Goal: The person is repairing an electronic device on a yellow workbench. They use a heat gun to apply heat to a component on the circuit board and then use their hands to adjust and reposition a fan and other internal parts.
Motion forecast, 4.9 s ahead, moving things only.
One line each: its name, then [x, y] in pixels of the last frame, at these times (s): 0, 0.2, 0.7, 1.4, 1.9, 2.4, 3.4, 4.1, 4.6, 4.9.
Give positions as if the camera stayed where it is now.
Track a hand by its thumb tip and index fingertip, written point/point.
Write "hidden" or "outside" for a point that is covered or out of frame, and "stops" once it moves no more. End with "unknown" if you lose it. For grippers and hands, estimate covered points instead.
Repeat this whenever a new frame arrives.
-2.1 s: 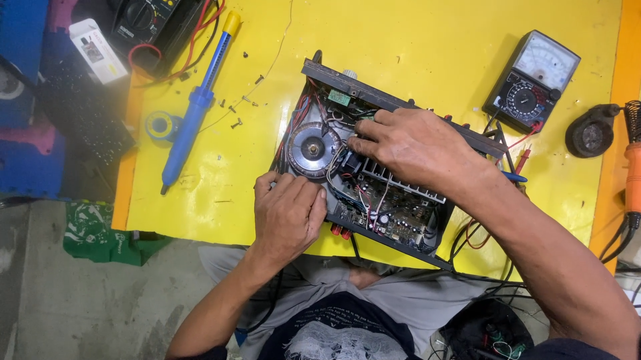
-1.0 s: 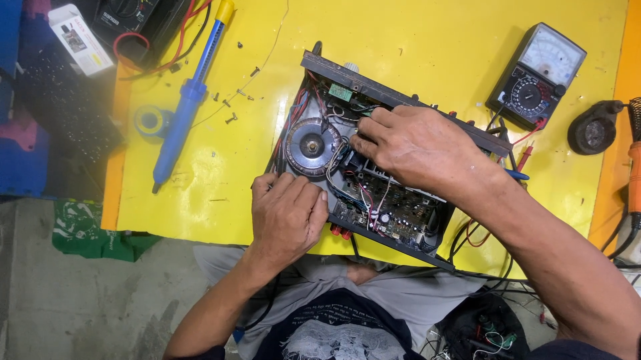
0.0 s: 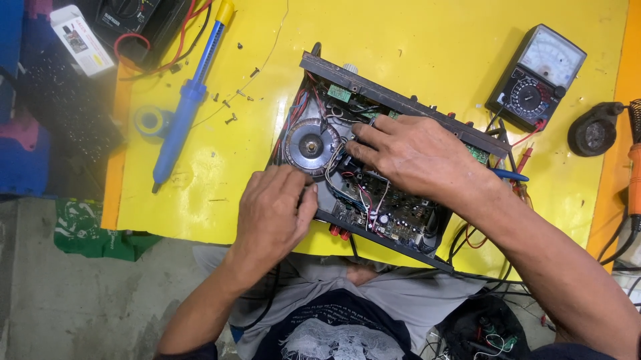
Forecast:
small black cooling fan with green sticker: [345, 160] [344, 159] [342, 160] [343, 160] [342, 161] [342, 162] [334, 162] [347, 156] [336, 142] [338, 143]
left hand: [312, 189]/[309, 189] [305, 178]/[296, 161] [315, 174]/[311, 171] [339, 199]/[329, 198] [337, 198]/[323, 200] [327, 191]/[326, 192] [337, 171]/[338, 137] [325, 172]/[325, 137] [314, 153]/[320, 118] [314, 155]/[315, 119]
right hand: [366, 158]/[355, 146] [364, 160]/[356, 147] [363, 156]/[358, 151] [368, 156]/[361, 149] [368, 150]/[360, 148] [369, 152]/[361, 150] [360, 152]/[361, 147] [409, 199]/[412, 170] [469, 205]/[485, 190] [470, 203]/[484, 187]

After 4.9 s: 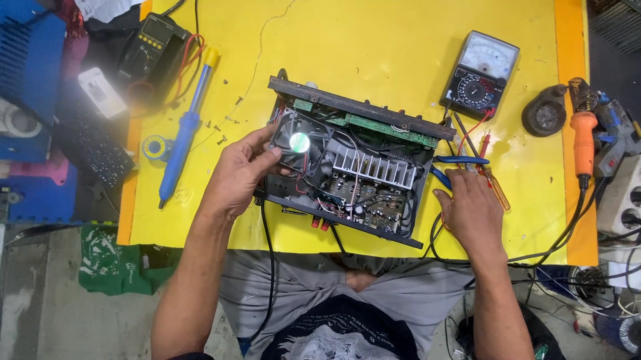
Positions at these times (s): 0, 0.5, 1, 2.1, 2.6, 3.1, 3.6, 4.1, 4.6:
small black cooling fan with green sticker: [299, 143] [302, 144] [301, 143] [311, 151] [314, 154] [316, 154] [314, 157] [298, 157] [290, 148]
blue-handled wire cutters: [445, 167] [446, 168] [472, 175] [346, 190] [345, 189] [346, 191] [342, 193] [331, 191] [327, 177]
left hand: [279, 154]/[280, 127] [279, 157]/[274, 127] [285, 154]/[292, 133] [294, 166]/[291, 135] [294, 167]/[294, 136] [293, 165]/[295, 135] [293, 168]/[295, 137] [299, 167]/[292, 139] [293, 155]/[277, 133]
right hand: [438, 190]/[448, 175] [447, 185]/[456, 179] [487, 203]/[481, 190] [350, 193]/[348, 186] [349, 196]/[345, 186] [351, 198]/[343, 191] [346, 201]/[339, 192] [336, 200]/[329, 187] [338, 188]/[333, 183]

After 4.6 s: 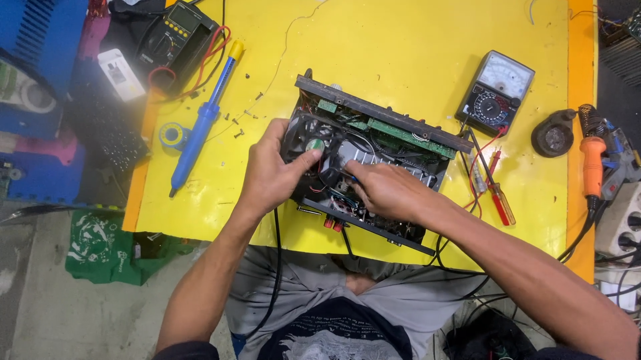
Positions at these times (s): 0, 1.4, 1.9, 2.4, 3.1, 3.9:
small black cooling fan with green sticker: [316, 147] [320, 146] [316, 143] [323, 144] [326, 145] [345, 146]
blue-handled wire cutters: [352, 178] [356, 186] [359, 199] [402, 182] [447, 183] [466, 185]
left hand: [319, 153]/[304, 131] [325, 154]/[315, 131] [319, 148]/[307, 129] [329, 150]/[316, 130] [333, 151]/[311, 133] [342, 151]/[334, 121]
right hand: [357, 190]/[351, 185] [352, 193]/[337, 179] [357, 208]/[348, 195] [381, 191]/[375, 178] [419, 180]/[420, 191] [457, 182]/[472, 170]

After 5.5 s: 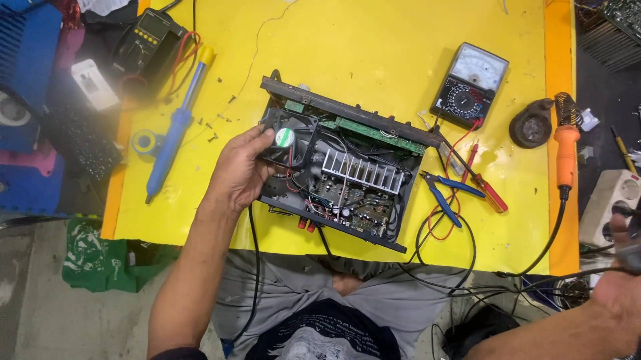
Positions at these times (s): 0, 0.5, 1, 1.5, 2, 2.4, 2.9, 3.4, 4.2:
gray and blue hot glue gun: hidden [392, 178] [377, 174] [379, 171] [380, 170] [379, 173] [373, 176] stops

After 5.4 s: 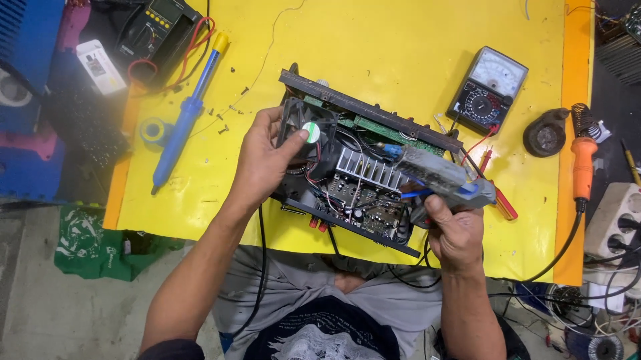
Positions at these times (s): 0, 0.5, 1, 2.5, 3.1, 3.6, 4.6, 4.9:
small black cooling fan with green sticker: [309, 133] [322, 142] [329, 144] [344, 139] [336, 140] stops
gray and blue hot glue gun: [443, 177] [455, 177] [451, 182] [458, 192] [458, 194] [453, 194] [449, 198] [455, 198]
left hand: [306, 133]/[291, 115] [331, 160]/[316, 134] [337, 160]/[321, 140] [344, 152]/[327, 125] [336, 157]/[327, 135] [335, 156]/[326, 142] [342, 155]/[333, 133] [335, 156]/[327, 135]
right hand: [428, 197]/[427, 171] [441, 198]/[436, 178] [436, 206]/[435, 183] [443, 216]/[443, 196] [442, 215]/[435, 202] [439, 215]/[431, 206] [436, 220]/[439, 189] [441, 220]/[435, 200]

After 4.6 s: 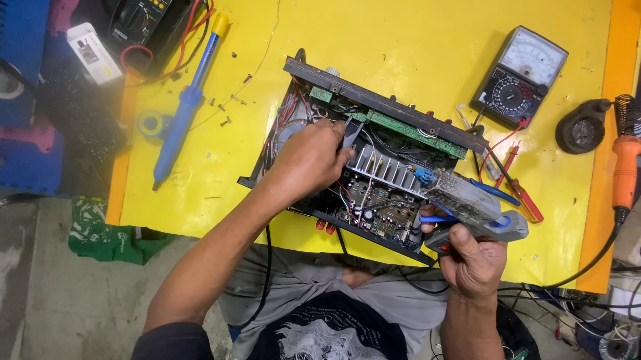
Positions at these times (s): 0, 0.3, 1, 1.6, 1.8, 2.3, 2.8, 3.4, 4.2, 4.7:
gray and blue hot glue gun: [472, 204] [479, 206] [472, 197] [467, 196] [467, 195] [466, 195] [472, 193] outside outside outside
left hand: [353, 152]/[344, 126] [346, 153]/[338, 129] [349, 155]/[340, 125] [349, 146]/[345, 116] [351, 149]/[346, 118] [351, 147]/[346, 117] [352, 148]/[347, 117] [352, 153]/[335, 117] [349, 153]/[332, 120] [344, 163]/[330, 123]
right hand: [456, 228]/[459, 192] [462, 229]/[456, 206] [456, 223]/[450, 202] [452, 225]/[449, 201] [452, 224]/[448, 201] [450, 224]/[445, 202] [463, 216]/[456, 192] outside outside outside

